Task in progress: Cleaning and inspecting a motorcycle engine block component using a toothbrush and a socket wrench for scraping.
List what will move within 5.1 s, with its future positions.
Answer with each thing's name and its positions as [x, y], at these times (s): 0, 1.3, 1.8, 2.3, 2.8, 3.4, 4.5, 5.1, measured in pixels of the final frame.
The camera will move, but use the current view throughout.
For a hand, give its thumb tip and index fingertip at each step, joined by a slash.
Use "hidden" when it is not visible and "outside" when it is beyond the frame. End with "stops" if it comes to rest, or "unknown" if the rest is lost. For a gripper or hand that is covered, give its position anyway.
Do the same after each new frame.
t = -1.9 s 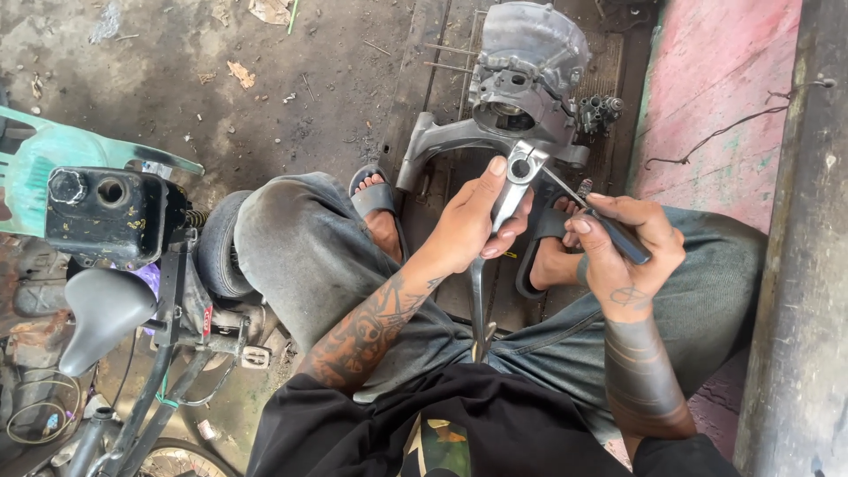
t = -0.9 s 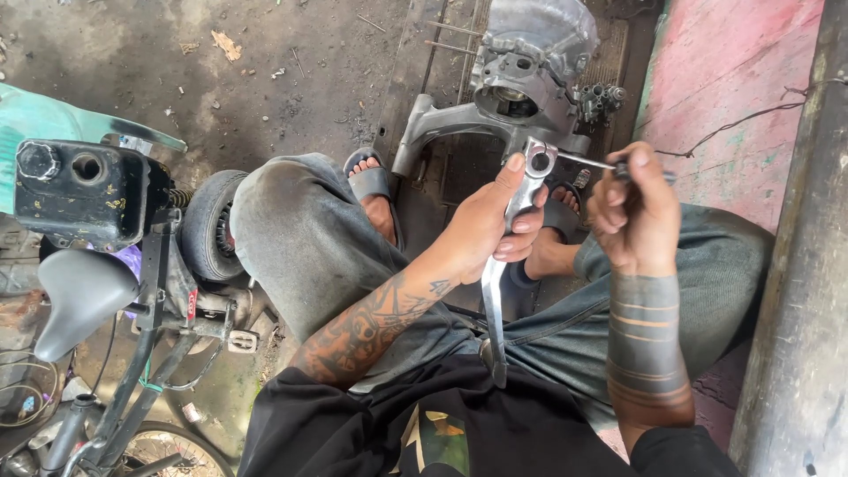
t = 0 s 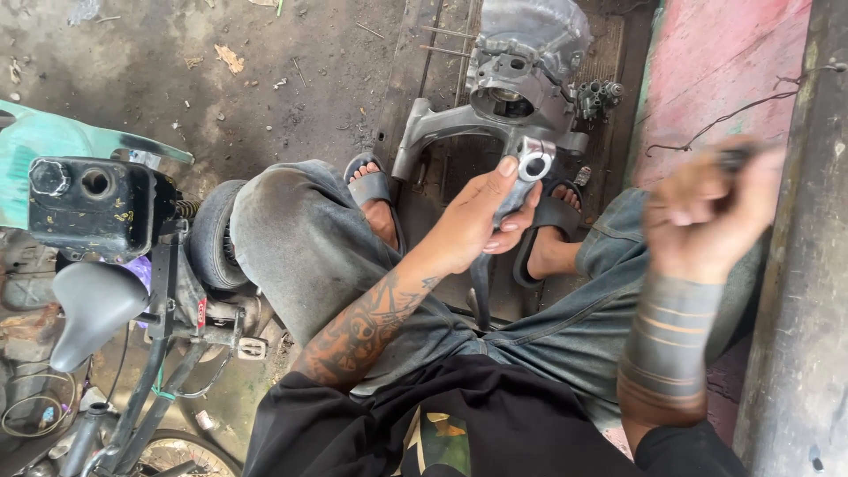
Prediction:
silver metal kick-start lever: [493, 232] [502, 222] [509, 208] [519, 216] [509, 235] [512, 250] [514, 252] [518, 256]
thin scraping tool with dark blue handle: [731, 159] [665, 209] [654, 190] [709, 178] [687, 209] [709, 211] [697, 194] [660, 164]
left hand: [509, 161]/[538, 207] [532, 187]/[528, 227] [536, 189]/[530, 221] [542, 202]/[537, 240] [533, 203]/[532, 251] [543, 219]/[533, 272] [543, 223]/[531, 275] [550, 229]/[536, 278]
right hand: [777, 157]/[740, 146] [673, 204]/[670, 205] [647, 180]/[638, 186] [727, 172]/[681, 167] [710, 206]/[658, 217] [751, 203]/[690, 223] [733, 172]/[683, 201] [664, 142]/[633, 170]

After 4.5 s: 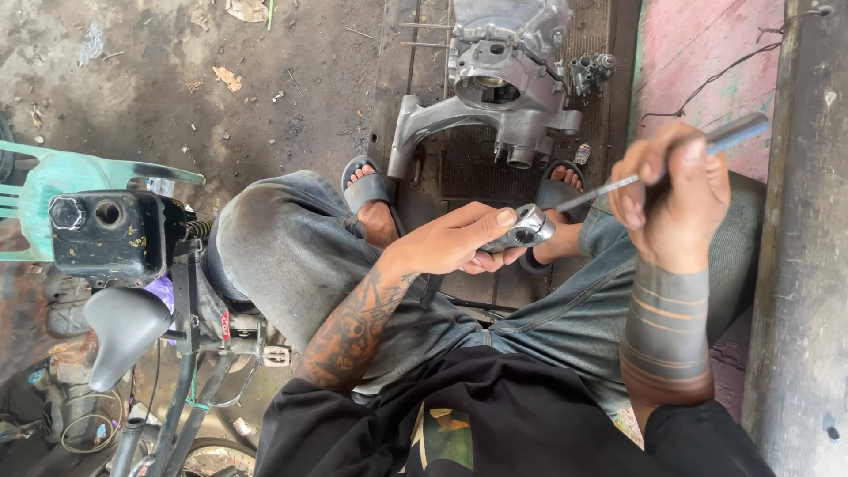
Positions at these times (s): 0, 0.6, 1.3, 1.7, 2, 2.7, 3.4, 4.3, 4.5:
silver metal kick-start lever: [490, 244] [493, 248] [479, 180] [459, 214] [460, 218] [464, 227] [462, 229] [475, 233] [458, 228]
thin scraping tool with dark blue handle: [662, 168] [629, 140] [679, 186] [627, 210] [621, 214] [680, 182] [646, 130] [598, 134] [639, 160]
left hand: [512, 213]/[513, 266] [518, 218]/[516, 268] [516, 193]/[481, 187] [531, 200]/[525, 180] [533, 207]/[528, 189] [543, 236]/[510, 227] [542, 247]/[513, 233] [542, 260]/[528, 243] [536, 263]/[505, 246]
right hand: [692, 142]/[653, 176] [630, 117]/[606, 149] [706, 181]/[667, 190] [625, 213]/[605, 210] [609, 211]/[595, 214] [697, 168]/[665, 196] [659, 100]/[634, 140] [599, 108]/[585, 141] [663, 132]/[637, 169]

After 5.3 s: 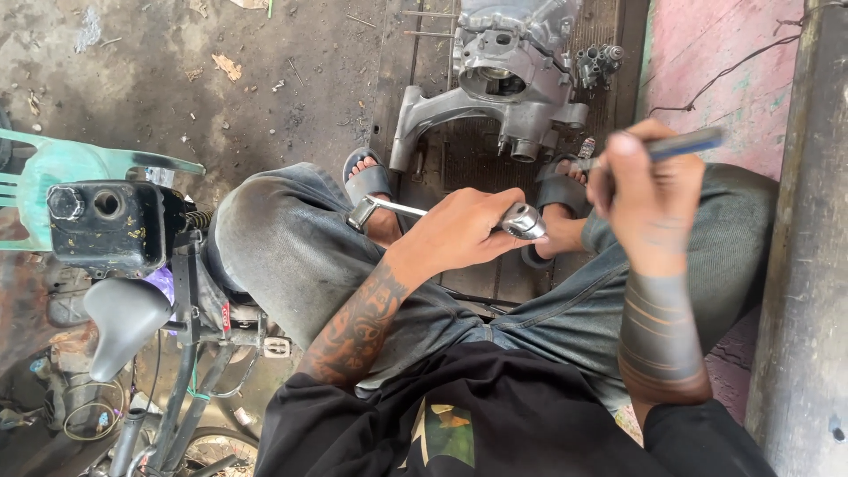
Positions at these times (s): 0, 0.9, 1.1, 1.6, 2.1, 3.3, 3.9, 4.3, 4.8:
silver metal kick-start lever: [450, 219] [447, 215] [446, 214] [458, 215] [473, 215] [370, 155] [366, 171] [354, 182] [351, 181]
thin scraping tool with dark blue handle: [633, 155] [624, 193] [607, 175] [738, 145] [549, 163] [589, 182] [593, 144] [567, 170] [513, 188]
left hand: [531, 241]/[505, 222] [515, 240]/[502, 233] [514, 241]/[503, 230] [507, 226]/[472, 240] [516, 241]/[487, 246] [272, 131]/[284, 155] [256, 145]/[262, 161] [260, 163]/[266, 177] [266, 167]/[269, 182]
right hand: [619, 135]/[616, 165] [629, 175]/[607, 205] [612, 144]/[596, 187] [788, 131]/[724, 146] [503, 201]/[529, 159] [600, 178]/[559, 176] [594, 121]/[577, 144] [564, 149]/[547, 168] [504, 173]/[497, 191]

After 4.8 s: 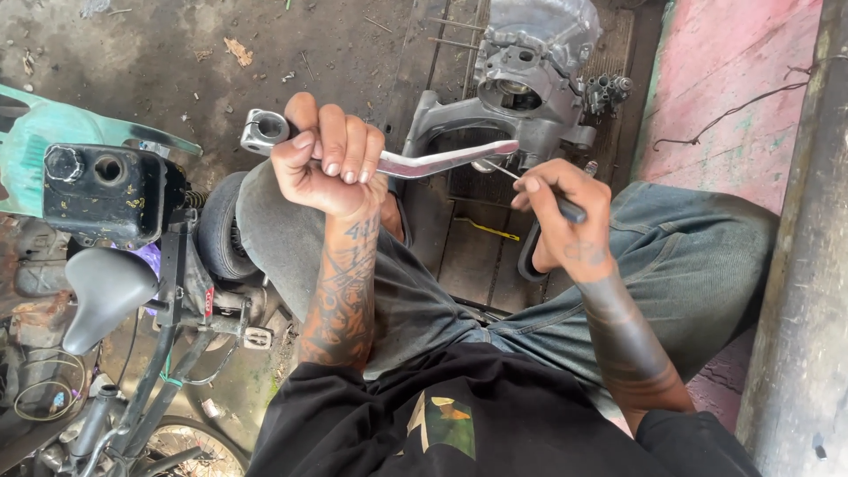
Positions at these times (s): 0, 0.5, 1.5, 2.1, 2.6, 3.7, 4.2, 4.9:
silver metal kick-start lever: [387, 162] [409, 169] [423, 171] [376, 172] [348, 173] [475, 205] [410, 171] [461, 158]
thin scraping tool with dark blue handle: [537, 188] [612, 153] [610, 150] [562, 156] hidden [505, 182] stops
yellow toothbrush: [488, 229] [488, 229] [488, 229] [488, 229] [488, 229] [488, 229] [484, 232] [520, 142]
left hand: [309, 137]/[307, 153] [338, 137]/[332, 152] [361, 134]/[357, 157] [290, 156]/[297, 174] [256, 155]/[277, 175] [447, 205]/[467, 168] [426, 185]/[436, 180] [467, 143]/[483, 145]
right hand: [530, 173]/[521, 190] [613, 132]/[599, 150] [594, 130]/[596, 148] [537, 145]/[541, 146] [488, 226]/[489, 222] [521, 138]/[516, 117] [490, 248]/[501, 231] [533, 173]/[530, 162]

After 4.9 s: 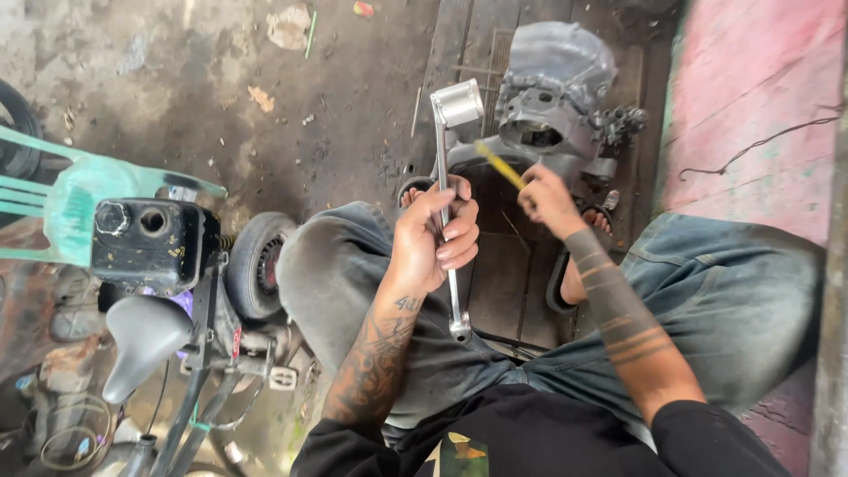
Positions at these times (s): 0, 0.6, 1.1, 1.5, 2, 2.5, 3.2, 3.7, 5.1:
silver metal kick-start lever: [445, 205] [481, 196] [478, 189] [474, 175] [492, 174] [472, 183] [486, 198] [497, 200] [496, 203]
yellow toothbrush: [506, 170] [541, 142] [536, 109] [543, 110] [530, 119] [508, 142] [529, 113] [536, 129] [560, 136]
left hand: [449, 191]/[464, 191] [468, 167]/[494, 204] [463, 148]/[486, 184] [463, 147]/[488, 182] [488, 153]/[508, 190] [462, 153]/[484, 184] [478, 160]/[497, 189] [492, 166]/[507, 194] [486, 161]/[502, 193]
right hand: [525, 194]/[520, 184] [563, 171]/[550, 187] [558, 142]/[554, 167] [556, 143]/[547, 177] [543, 145]/[538, 181] [526, 160]/[534, 202] [550, 141]/[550, 185] [562, 152]/[560, 192] [580, 151]/[570, 138]

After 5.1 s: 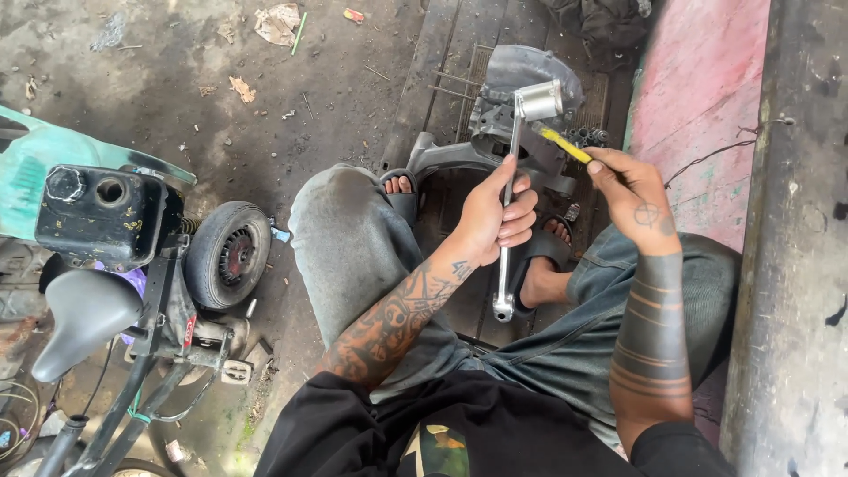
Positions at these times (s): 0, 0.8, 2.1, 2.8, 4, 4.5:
silver metal kick-start lever: [509, 196] [505, 192] [528, 191] [513, 199] [474, 207] [476, 216]
yellow toothbrush: [572, 150] [564, 143] [604, 140] [602, 152] [590, 175] [595, 178]
left hand: [507, 154]/[516, 187] [519, 172]/[509, 192] [547, 192]/[538, 214] [531, 202]/[522, 217] [485, 217]/[464, 231] [490, 221]/[466, 235]
right hand: [591, 164]/[582, 152] [583, 157]/[578, 156] [626, 166]/[618, 162] [628, 171]/[622, 163] [603, 176]/[612, 167] [608, 180]/[617, 166]

